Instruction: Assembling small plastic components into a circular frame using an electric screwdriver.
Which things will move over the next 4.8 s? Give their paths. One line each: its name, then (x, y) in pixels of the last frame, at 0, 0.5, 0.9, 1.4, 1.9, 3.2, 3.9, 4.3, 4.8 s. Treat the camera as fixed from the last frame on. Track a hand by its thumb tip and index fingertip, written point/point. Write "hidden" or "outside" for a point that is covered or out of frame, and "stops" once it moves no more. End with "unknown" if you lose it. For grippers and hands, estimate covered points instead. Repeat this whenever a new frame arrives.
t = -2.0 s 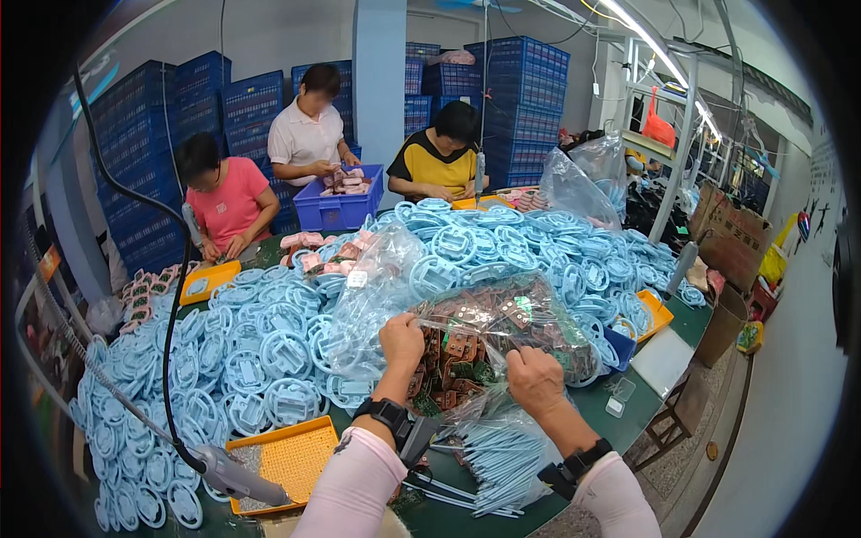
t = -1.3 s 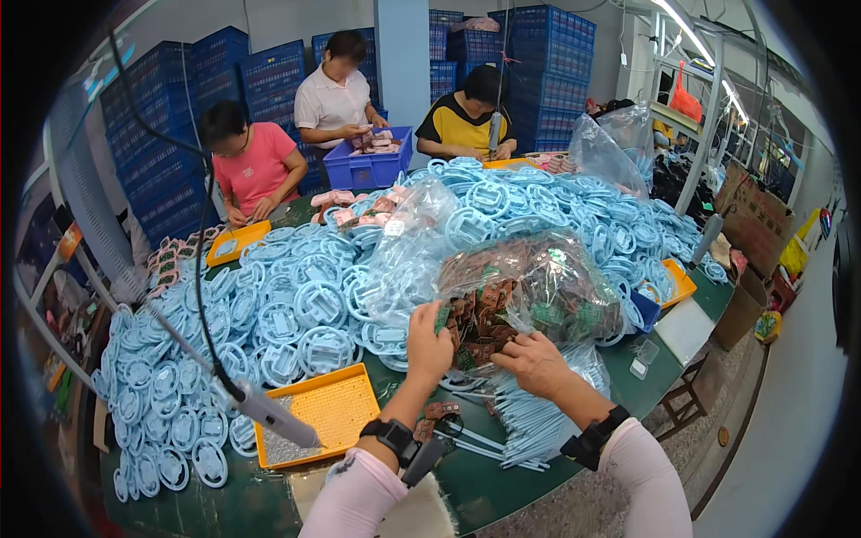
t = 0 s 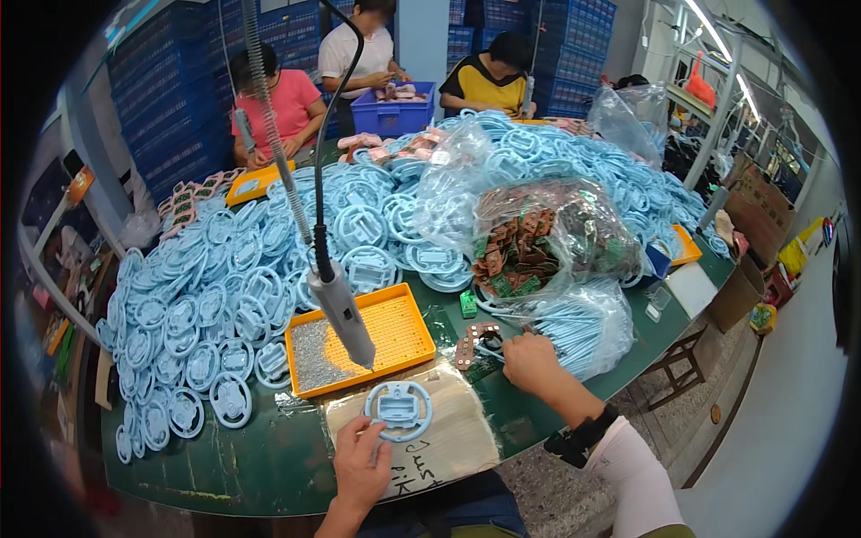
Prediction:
small black band: (491, 342) (479, 332) (481, 333) (439, 380) (433, 384) hidden hidden hidden hidden
small bunch of light blue rods: (500, 358) (515, 374) (515, 374) (515, 374) (515, 374) hidden hidden hidden hidden
left hand: (384, 445)/(381, 427) (424, 424)/(424, 406) (417, 411)/(414, 397) (430, 394)/(432, 381) (420, 396)/(425, 384) (113, 406)/(112, 401) (124, 397)/(121, 391) (124, 406)/(124, 403) (110, 403)/(110, 401)
right hand: (508, 363)/(511, 354) (496, 345)/(486, 332) (494, 347)/(492, 346) (453, 390)/(447, 390) (449, 380)/(439, 390) (532, 353)/(536, 353) (531, 349)/(536, 341) (524, 345)/(531, 337) (525, 343)/(538, 332)

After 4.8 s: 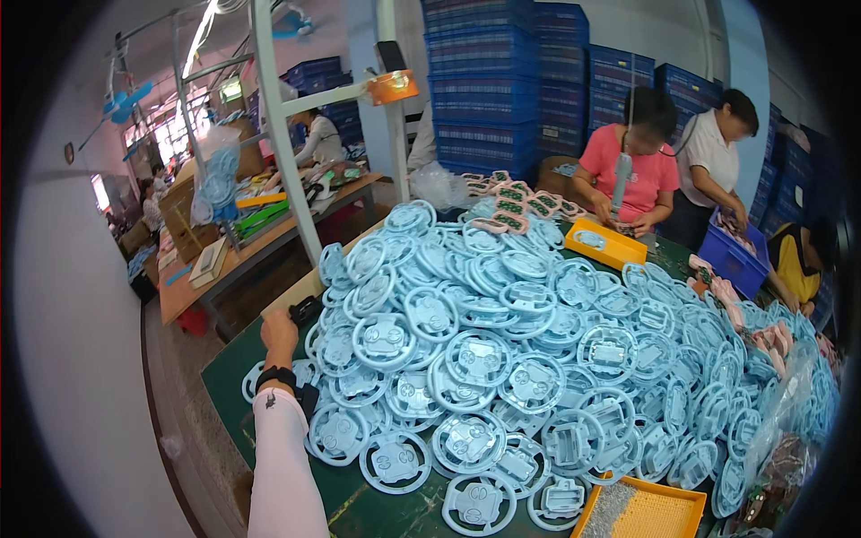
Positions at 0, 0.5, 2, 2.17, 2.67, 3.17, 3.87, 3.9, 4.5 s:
left hand: (292, 317)/(294, 314) (280, 315)/(284, 311) (286, 320)/(289, 309) (285, 313)/(287, 305) (373, 444)/(381, 442) outside outside outside outside

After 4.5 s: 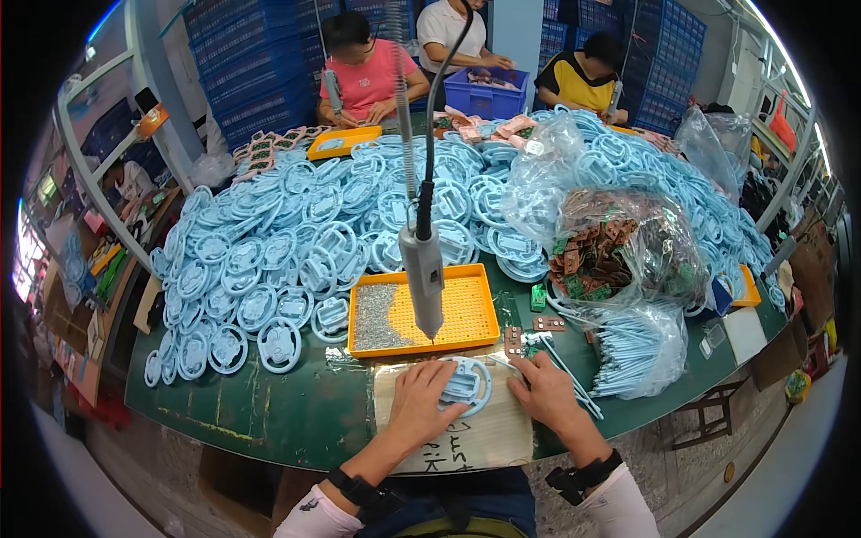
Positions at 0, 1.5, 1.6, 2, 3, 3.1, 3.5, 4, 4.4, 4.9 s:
light blue circular plastic frame: (460, 386) (439, 418) (440, 419) (442, 410) stops
small green and brown circuit board: (527, 359) (527, 359) (527, 359) (527, 359) (480, 387) (474, 390) (451, 403) (441, 408) stops
thin light blue plastic rod: hidden (519, 390) (536, 382) (554, 369) (516, 386) (518, 383) (476, 403) (462, 404) stops
left hand: (461, 406)/(452, 364) (436, 409)/(431, 381) (439, 424)/(434, 385) (448, 451)/(440, 391) (448, 447)/(443, 381) (449, 447)/(443, 381) (452, 442)/(440, 371) (455, 443)/(438, 367) (456, 442)/(437, 367) (449, 427)/(445, 386)
right hand: (514, 381)/(515, 361) (508, 392)/(510, 381) (519, 383)/(522, 372) (527, 368)/(547, 344) (501, 392)/(498, 377) (501, 390)/(496, 377) (464, 407)/(459, 394) (451, 410)/(450, 400) (450, 410)/(454, 403) (447, 410)/(448, 398)

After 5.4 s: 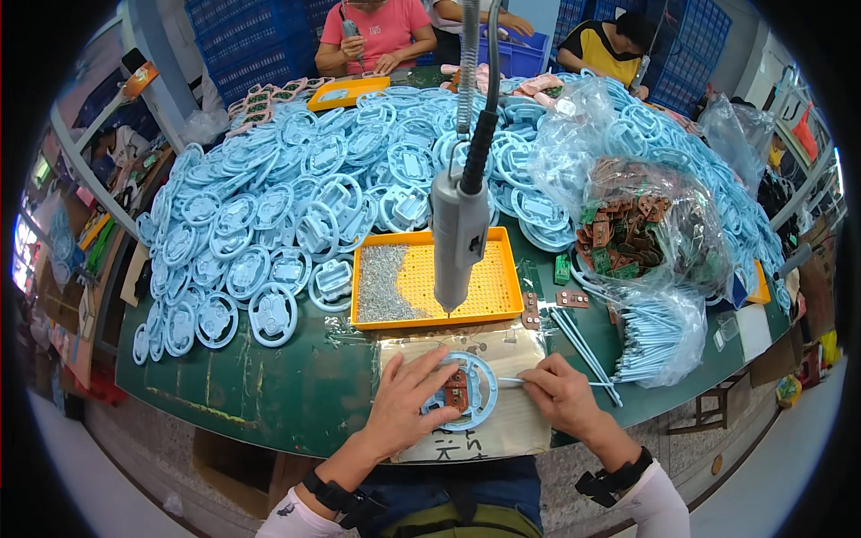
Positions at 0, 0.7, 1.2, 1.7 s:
thin light blue plastic rod: (552, 382) (529, 384) (528, 381) (508, 387)
right hand: (529, 385)/(525, 375) (507, 391)/(503, 375) (506, 391)/(502, 371) (508, 384)/(504, 346)

